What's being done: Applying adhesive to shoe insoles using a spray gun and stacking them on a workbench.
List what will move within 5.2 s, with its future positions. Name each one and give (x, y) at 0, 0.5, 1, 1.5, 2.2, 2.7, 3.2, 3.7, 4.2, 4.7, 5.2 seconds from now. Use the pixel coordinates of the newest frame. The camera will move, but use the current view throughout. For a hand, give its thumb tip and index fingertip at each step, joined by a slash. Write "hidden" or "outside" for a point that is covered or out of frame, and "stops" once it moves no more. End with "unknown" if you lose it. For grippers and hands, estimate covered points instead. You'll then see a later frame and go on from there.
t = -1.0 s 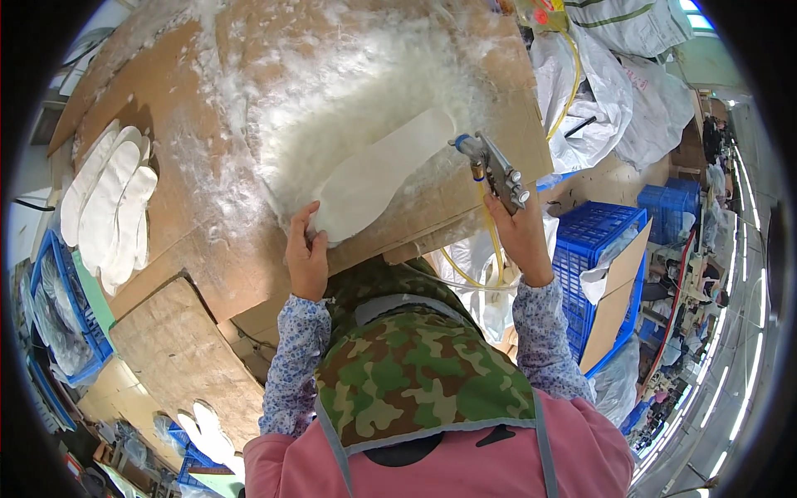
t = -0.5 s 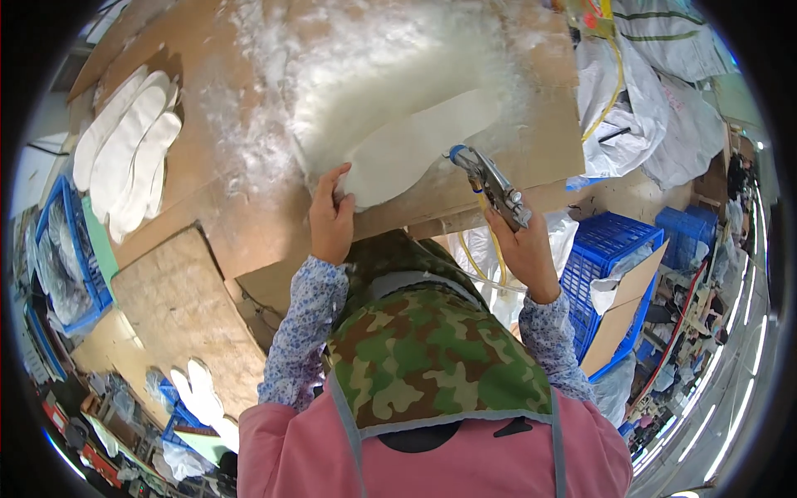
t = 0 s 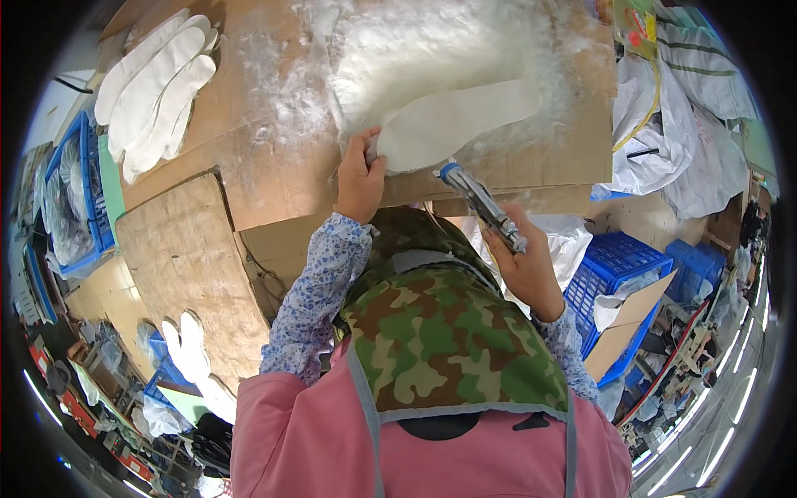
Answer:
metal spray gun with blue nozzle: (481, 204) (548, 165) (515, 140) (378, 148) (439, 214) (508, 225) (526, 233) (567, 163) (528, 172) (458, 193) (489, 175)
white shoe insole: (451, 122) (435, 123) (220, 268) (244, 341) (216, 348) stops
white shoe insole: (152, 85) (152, 85) (152, 85) (152, 85) (158, 83) (206, 28) (443, 103) (444, 112) stops
left hand: (381, 160)/(376, 134) (364, 165)/(367, 138) (207, 331)/(197, 311) (238, 396)/(234, 395) (138, 143)/(116, 141) (162, 23)/(166, 9) (389, 132)/(380, 118) (378, 156)/(371, 142) stops
right hand: (489, 234)/(494, 217) (539, 197)/(543, 191) (516, 184)/(507, 162) (397, 197)/(389, 169) (433, 251)/(433, 237) (495, 260)/(499, 245) (522, 265)/(528, 241) (548, 189)/(550, 179) (515, 205)/(518, 187) (472, 226)/(474, 197) (495, 205)/(499, 188)

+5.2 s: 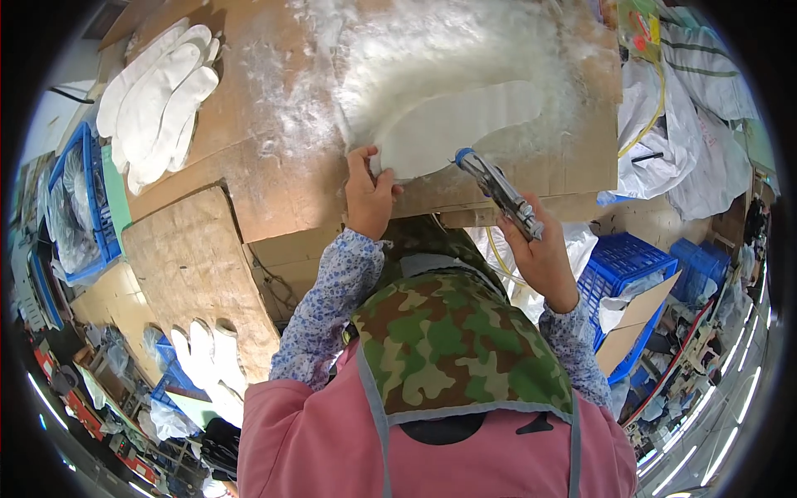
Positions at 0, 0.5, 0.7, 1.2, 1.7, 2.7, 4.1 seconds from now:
metal spray gun with blue nozzle: (497, 190) (523, 178) (531, 175) (561, 166) (580, 169) (576, 165) (598, 163)
white shoe insole: (451, 126) (454, 125) (454, 124) (453, 125) (456, 125) (457, 124) (442, 148)
left hand: (387, 171)/(376, 152) (387, 171)/(374, 153) (385, 173)/(373, 153) (384, 173)/(373, 154) (502, 170)/(515, 144) (509, 185)/(527, 160) (395, 181)/(390, 140)
right hand: (503, 221)/(507, 203) (524, 207)/(530, 193) (530, 204)/(536, 190) (552, 195)/(558, 182) (566, 196)/(566, 180) (571, 190)/(579, 177) (590, 203)/(583, 183)

